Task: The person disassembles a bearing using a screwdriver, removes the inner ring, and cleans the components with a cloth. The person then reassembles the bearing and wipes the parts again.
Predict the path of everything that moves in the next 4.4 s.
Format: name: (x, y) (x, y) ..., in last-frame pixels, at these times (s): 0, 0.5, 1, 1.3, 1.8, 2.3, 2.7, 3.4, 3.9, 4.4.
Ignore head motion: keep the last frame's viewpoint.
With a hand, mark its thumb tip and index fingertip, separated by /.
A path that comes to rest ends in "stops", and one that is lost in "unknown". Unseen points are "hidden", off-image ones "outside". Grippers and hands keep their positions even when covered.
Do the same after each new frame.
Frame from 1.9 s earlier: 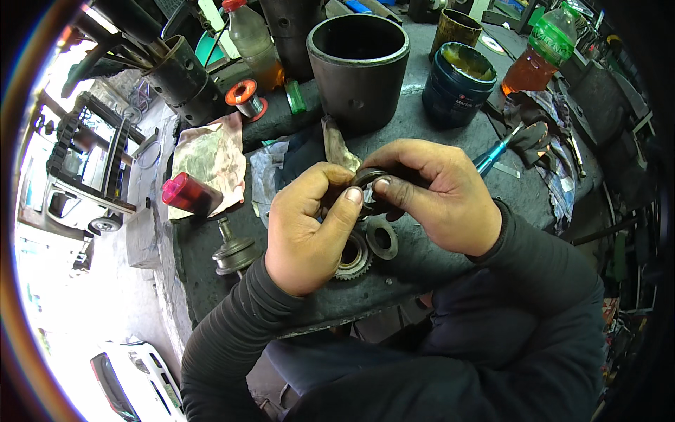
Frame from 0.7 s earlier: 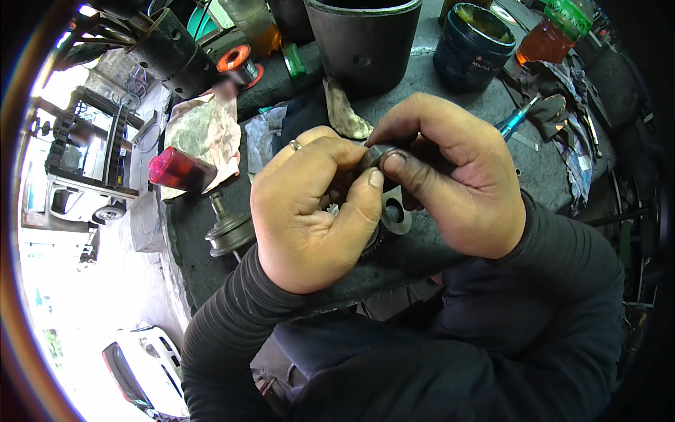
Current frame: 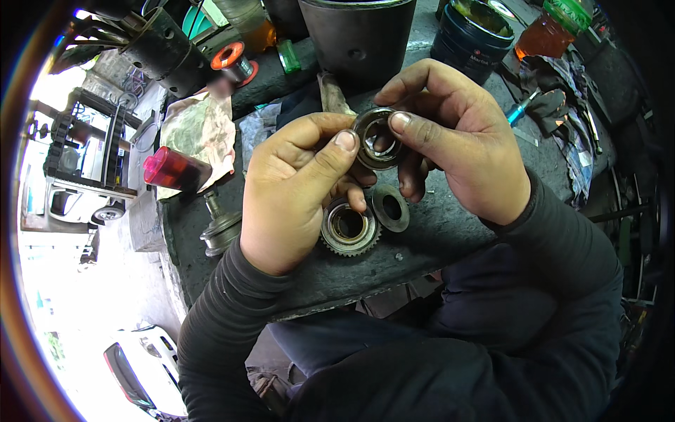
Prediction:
steel ball bearing: (378, 138) (370, 137) (366, 128) (351, 119) (362, 127) (353, 131) (353, 140) (340, 132) (333, 121) (341, 129)
thin dark bearing seal ring: (380, 138) (378, 134) (377, 125) (385, 121) (387, 134) (383, 144) (380, 151) (370, 149) (368, 138) (363, 144)
left hand: (344, 131)/(360, 122) (352, 142)/(371, 131) (346, 133)/(368, 131) (320, 120)/(350, 119) (330, 124)/(356, 120) (342, 130)/(359, 130) (351, 144)/(362, 138) (350, 146)/(352, 145) (340, 118)/(342, 124) (340, 133)/(349, 129)
right hand: (390, 118)/(377, 100) (393, 119)/(397, 102) (394, 115)/(399, 98) (385, 123)/(400, 103) (388, 110)/(402, 108) (383, 118)/(384, 113) (379, 129)/(374, 123) (378, 133)/(367, 127) (374, 119)/(362, 116) (375, 121)/(362, 123)

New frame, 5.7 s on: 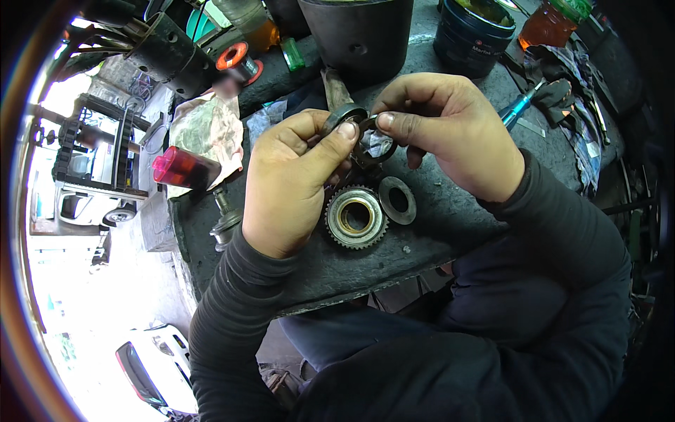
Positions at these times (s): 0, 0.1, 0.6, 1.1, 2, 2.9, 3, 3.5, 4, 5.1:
steel ball bearing: (345, 123) (350, 118) (354, 117) (357, 116) (358, 120) (362, 125) (362, 125) (357, 122) (372, 136) (367, 140)
thin dark bearing seal ring: (373, 139) (372, 131) (362, 118) (360, 117) (359, 121) (363, 126) (363, 126) (358, 123) (372, 137) (367, 142)
left hand: (346, 124)/(354, 130) (326, 110)/(354, 117) (311, 110)/(351, 115) (322, 111)/(344, 112) (336, 122)/(349, 112) (344, 123)/(350, 116) (343, 125)/(349, 116) (337, 120)/(344, 111) (352, 133)/(359, 123) (350, 134)/(356, 124)
right hand: (378, 119)/(372, 121) (380, 112)/(373, 113) (380, 107)/(376, 102) (376, 107)/(381, 96) (375, 114)/(375, 97) (376, 114)/(375, 104) (375, 116)/(375, 105) (381, 113)/(358, 98) (396, 132)/(373, 120) (392, 133)/(372, 122)

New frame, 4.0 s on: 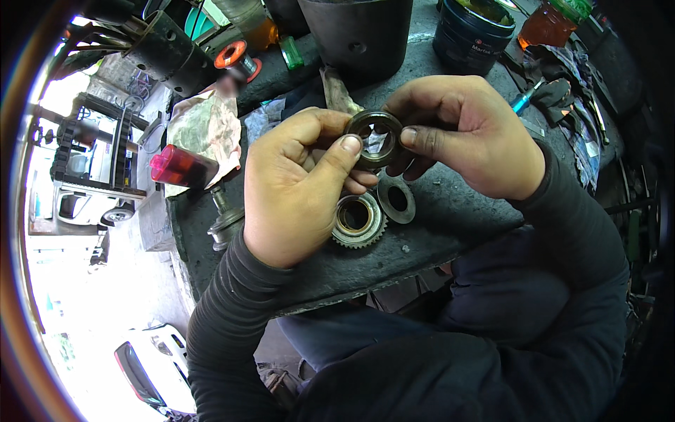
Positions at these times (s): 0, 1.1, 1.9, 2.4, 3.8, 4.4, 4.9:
steel ball bearing: (373, 139) (367, 143) (366, 145) (380, 118) (382, 127) (383, 148) (381, 154)
thin dark bearing seal ring: (373, 140) (367, 146) (375, 130) (380, 119) (384, 129) (384, 150) (382, 156)
left hand: (353, 136)/(360, 126) (351, 137)/(357, 127) (355, 147)/(356, 139) (358, 131)/(360, 117) (366, 135)/(366, 129) (367, 149)/(366, 143) (369, 152)/(371, 149)
right hand: (398, 136)/(373, 123) (393, 136)/(373, 125) (379, 141)/(371, 131) (389, 99)/(382, 100) (385, 115)/(372, 105) (376, 141)/(372, 129) (375, 141)/(370, 131)

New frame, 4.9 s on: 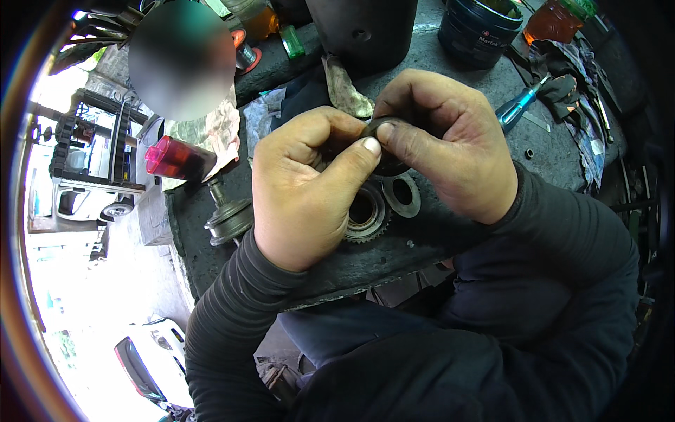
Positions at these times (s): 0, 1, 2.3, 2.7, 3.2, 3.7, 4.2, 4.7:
steel ball bearing: (387, 145) (380, 140) (375, 134) (376, 135) (372, 130) (401, 150) (438, 162) (455, 198)
thin dark bearing seal ring: (388, 147) hidden (375, 134) (377, 136) (373, 134) hidden hidden hidden
left hand: (375, 142)/(376, 139) (371, 146)/(366, 131) (356, 119)/(359, 118) (358, 121)/(360, 115) (360, 123)/(361, 115) (391, 149)/(383, 137) (426, 178)/(396, 183) (448, 221)/(407, 229)
right hand: (381, 130)/(375, 121) (401, 126)/(388, 105) (394, 115)/(373, 114) (391, 119)/(375, 113) (398, 119)/(382, 108) (411, 139)/(406, 128) (446, 163)/(438, 149) (459, 210)/(454, 194)

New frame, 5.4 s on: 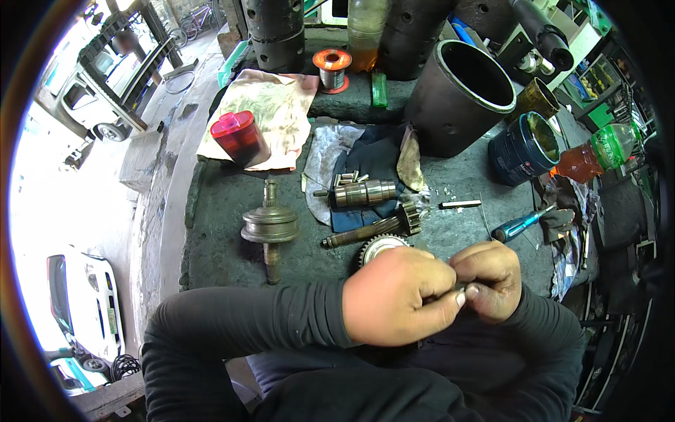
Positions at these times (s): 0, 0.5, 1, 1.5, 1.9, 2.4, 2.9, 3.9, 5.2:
steel ball bearing: (461, 288) (459, 234) (450, 274) (443, 270) (436, 220) (402, 161) (363, 146) (371, 156) (371, 156)
thin dark bearing seal ring: hidden (461, 236) (458, 278) hidden hidden hidden hidden hidden hidden
dark grey cloth with orange print: (557, 223) (557, 223) (557, 223) (557, 223) (557, 223) (557, 223) (557, 223) (542, 197) (486, 328)
left hand: (453, 302)/(423, 301) (451, 232)/(435, 243) (446, 283)/(426, 281) (438, 279)/(425, 272) (434, 205)/(430, 229) (395, 150)/(380, 170) (366, 135)/(345, 135) (311, 369)/(316, 339) (476, 308)/(495, 308)
right hand: (461, 294)/(455, 285) (475, 227)/(455, 220) (467, 274)/(456, 264) (470, 273)/(453, 256) (474, 226)/(448, 205) (490, 200)/(471, 176) (501, 209)/(482, 185) (567, 218)/(583, 201) (491, 378)/(504, 341)

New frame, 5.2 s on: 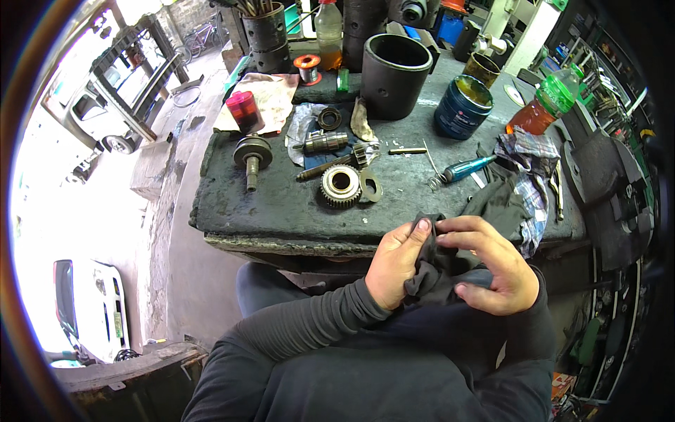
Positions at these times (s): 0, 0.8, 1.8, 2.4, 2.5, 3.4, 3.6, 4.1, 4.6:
flat metal washer: (370, 187) (370, 187) (370, 187) (371, 180) (370, 185) (362, 243) (360, 260) (356, 250) (346, 247)
dark grey cloth with orange print: (448, 258) (389, 269) (298, 316) (275, 297) (276, 292) (343, 271) (336, 270) (330, 265) (321, 258)
left hand: (422, 222)/(444, 227) (299, 271)/(283, 239) (231, 297)/(212, 284) (213, 291)/(220, 264) (260, 286)/(266, 263) (338, 250)/(346, 262) (334, 251)/(346, 253) (338, 263)/(353, 255) (329, 253)/(342, 239)
right hand: (450, 290)/(441, 232) (457, 261)/(450, 230) (350, 362)/(343, 347) (378, 199)/(385, 190) (384, 189)/(393, 184) (391, 232)/(384, 221) (370, 249)/(371, 243) (361, 235)/(360, 229) (352, 239)/(347, 228)

